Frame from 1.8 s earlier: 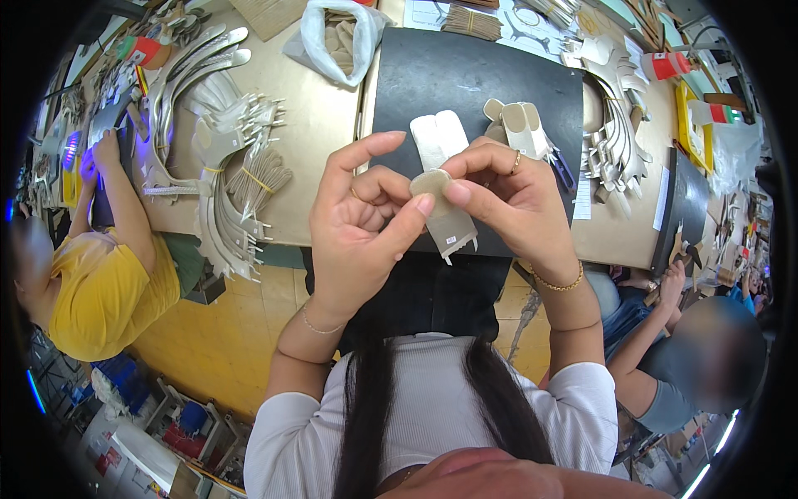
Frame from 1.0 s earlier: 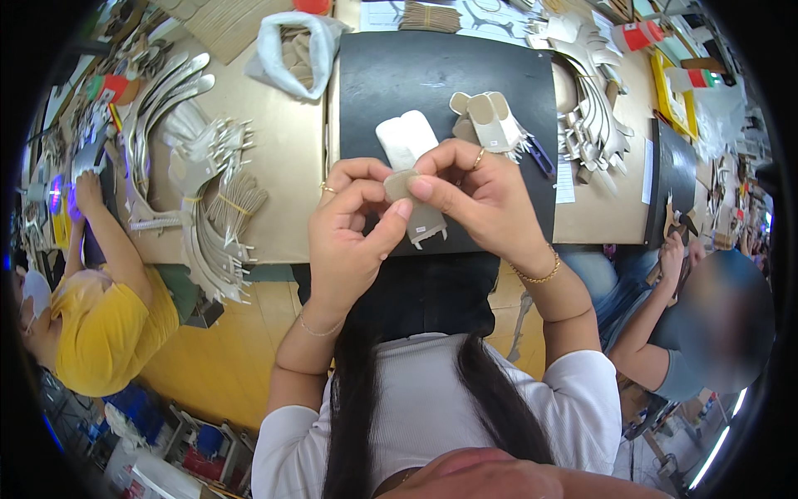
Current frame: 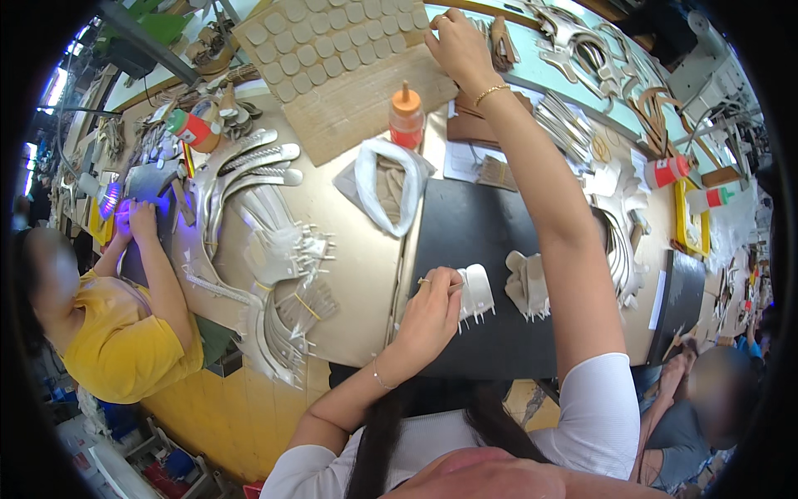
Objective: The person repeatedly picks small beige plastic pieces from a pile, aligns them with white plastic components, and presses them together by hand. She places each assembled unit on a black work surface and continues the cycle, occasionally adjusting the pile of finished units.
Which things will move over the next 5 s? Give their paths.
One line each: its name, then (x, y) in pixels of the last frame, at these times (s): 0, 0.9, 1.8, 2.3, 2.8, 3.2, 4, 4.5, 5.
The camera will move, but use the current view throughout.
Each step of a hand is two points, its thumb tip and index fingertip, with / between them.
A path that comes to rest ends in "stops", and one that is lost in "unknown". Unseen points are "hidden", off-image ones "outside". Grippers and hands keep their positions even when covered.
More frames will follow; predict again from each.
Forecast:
white pronged tab: (455, 292) (425, 271) (472, 351) (469, 354) (472, 360) (472, 357) (473, 362) (471, 364) (465, 362)
left hand: (456, 294)/(454, 283) (420, 271)/(416, 238) (458, 357)/(461, 318) (455, 360)/(461, 321) (454, 350)/(458, 313) (458, 353)/(465, 312) (458, 361)/(466, 321) (458, 359)/(464, 323) (455, 347)/(453, 315)
right hand: (427, 33)/(435, 27) (457, 34)/(454, 39) (487, 348)/(485, 342) (481, 348)/(481, 342) (487, 348)/(483, 344) (484, 355)/(482, 348) (486, 354)/(485, 348) (480, 353)/(482, 347) (473, 353)/(480, 347)

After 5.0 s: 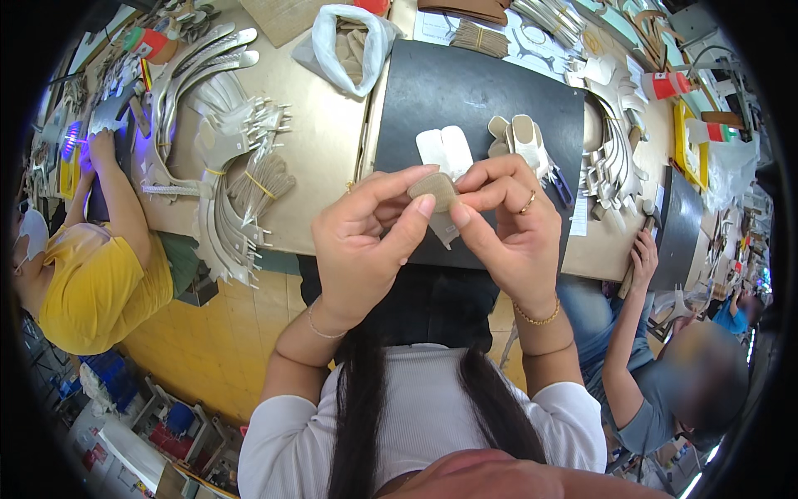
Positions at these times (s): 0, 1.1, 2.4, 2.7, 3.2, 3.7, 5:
white pronged tab: (440, 211) (535, 138) stops
beige oval pad: (431, 192) (533, 125) stops
white pronged tab: (430, 148) (430, 148) (400, 133) (382, 117) (440, 197) (465, 235) (462, 227)
beige oval pad: hidden hidden hidden hidden (427, 175) (448, 207) (444, 202)
left hand: (426, 198)/(422, 157) (438, 173)/(422, 129) (402, 139)/(409, 122) (384, 135)/(384, 105) (424, 197)/(425, 151) (438, 231)/(446, 182) (434, 213)/(409, 147)
right hand: (451, 210)/(460, 204) (537, 130)/(549, 110) outside outside (454, 187)/(451, 178) (471, 216)/(474, 206) (489, 203)/(499, 189)

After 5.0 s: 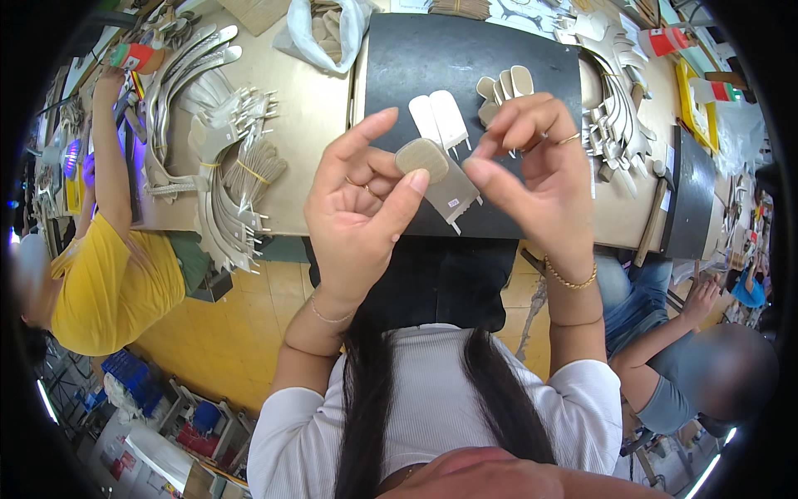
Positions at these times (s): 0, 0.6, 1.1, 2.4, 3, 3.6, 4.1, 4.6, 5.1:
white pronged tab: (443, 185) (460, 191) (474, 173) (517, 95) stops
beige oval pad: (421, 160) (444, 162) (468, 145) (514, 81) stops
white pronged tab: (448, 117) (448, 117) (448, 117) (448, 117) (422, 113) (388, 92) (358, 92) (426, 194) (439, 209)
beige oval pad: hidden hidden hidden hidden hidden hidden (389, 67) (419, 173) (428, 188)
white pronged tab: (424, 119) (424, 119) (424, 119) (424, 119) (401, 123) (358, 113) (325, 127) (377, 223) (385, 241)
left hand: (416, 176)/(383, 111) (441, 182)/(391, 109) (457, 169)/(464, 176) (435, 137)/(404, 87) (422, 130)/(416, 108) (383, 93)/(383, 97) (362, 99)/(363, 83) (418, 197)/(421, 149) (426, 217)/(429, 165)
right hand: (474, 159)/(484, 144) (447, 165)/(452, 158) (472, 137)/(471, 144) (522, 77)/(531, 53) outside outside (409, 65)/(411, 61) (447, 183)/(453, 176) (457, 200)/(464, 195)

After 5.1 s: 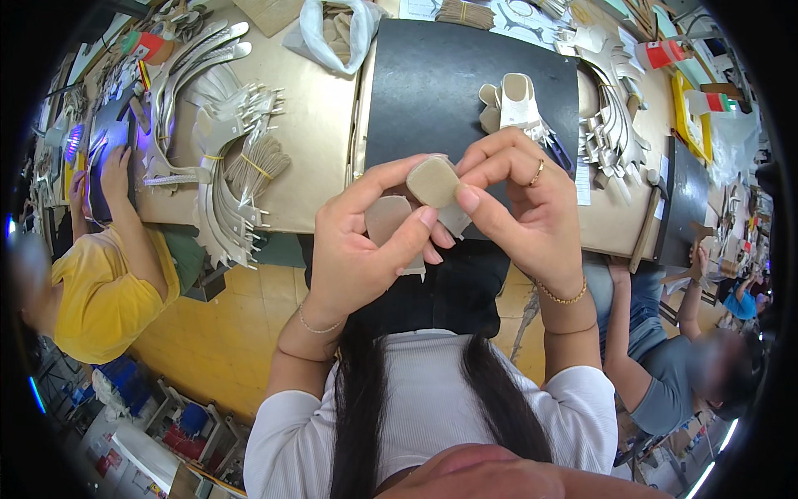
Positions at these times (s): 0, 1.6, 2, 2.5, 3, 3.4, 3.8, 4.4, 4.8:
white pronged tab: (445, 200) (439, 201) (456, 207) (462, 189) (460, 185) (459, 184) (524, 107) stops
beige oval pad: (433, 182) (431, 188) (444, 185) (456, 168) (454, 162) (454, 164) (522, 89) hidden hidden
white pronged tab: (393, 228) (387, 219) (404, 215) (417, 206) (418, 198) (421, 194) (409, 175) (381, 130) (374, 128)
left hand: (430, 210)/(434, 161) (425, 192)/(428, 161) (440, 202)/(393, 114) (458, 197)/(441, 206) (460, 187)/(445, 197) (457, 189)/(450, 189) (423, 154)/(414, 144) (391, 120)/(403, 111) (388, 121)/(401, 112)
right hand: (461, 194)/(467, 190) (458, 200)/(469, 192) (451, 170)/(449, 169) (457, 155)/(458, 159) (476, 131)/(463, 132) (454, 169)/(453, 156) (521, 90)/(535, 72) outside outside

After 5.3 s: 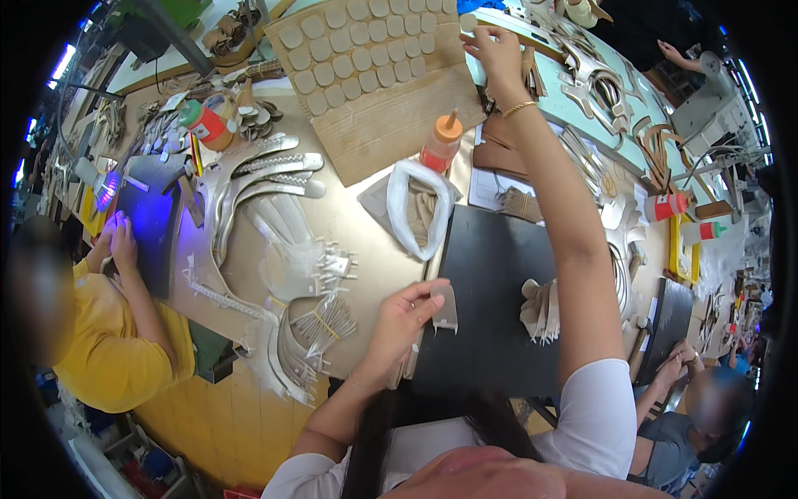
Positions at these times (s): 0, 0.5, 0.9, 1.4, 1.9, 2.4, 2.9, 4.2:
white pronged tab: (444, 306) (462, 330) (490, 387) (498, 403) (491, 400) (489, 399) (491, 399) (493, 407)
beige oval pad: (468, 22) (467, 334) (484, 375) (493, 390) (487, 391) (485, 390) (486, 393) (489, 399)
left hand: (440, 297)/(445, 279) (451, 333)/(454, 300) (476, 392)/(487, 362) (487, 413)/(496, 380) (484, 401)/(489, 378) (483, 398)/(488, 378) (483, 397)/(488, 380) (489, 401)/(495, 386)
right hand: (471, 26)/(472, 31) (485, 343)/(481, 335) (501, 385)/(501, 377) (508, 399)/(507, 390) (500, 398)/(503, 391) (498, 399)/(501, 390) (500, 395)/(510, 385) (568, 388)/(557, 386)

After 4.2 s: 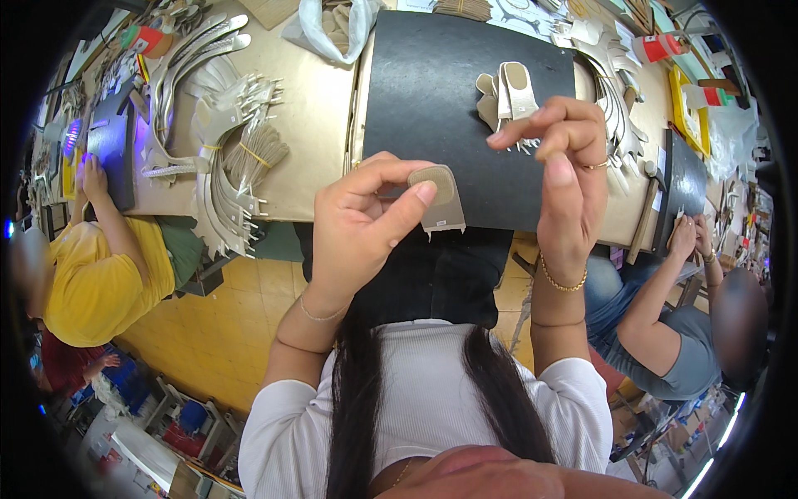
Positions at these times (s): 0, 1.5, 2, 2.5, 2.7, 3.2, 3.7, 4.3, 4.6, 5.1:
white pronged tab: (439, 200) (429, 195) (512, 97) hidden hidden hidden hidden hidden hidden hidden
beige oval pad: (430, 186) (424, 175) (512, 80) hidden hidden hidden hidden hidden hidden hidden
stack of padded pronged tabs: (509, 99) (509, 99) (509, 99) (499, 100) (493, 99) (448, 104) (439, 121) (396, 100) (396, 96) (406, 93)
small bunch of padded pronged tabs: hidden hidden hidden hidden hidden hidden (505, 88) (479, 129) (485, 121) (515, 133)
left hand: (429, 188)/(435, 168) (424, 176)/(428, 153) (465, 117)/(453, 99) (478, 131)/(450, 83) (475, 134)/(463, 89) (432, 139)/(422, 99) (430, 133)/(423, 99) (396, 118)/(375, 90) (391, 112)/(374, 86) (397, 110)/(382, 81)
right hand: (545, 150)/(529, 156) (431, 196)/(439, 184) (508, 94)/(534, 77) (479, 110)/(510, 89) (476, 116)/(504, 90) (441, 128)/(446, 80) (503, 92)/(497, 66) (479, 148)/(484, 110) (483, 134)/(489, 102) (508, 138)/(518, 112)

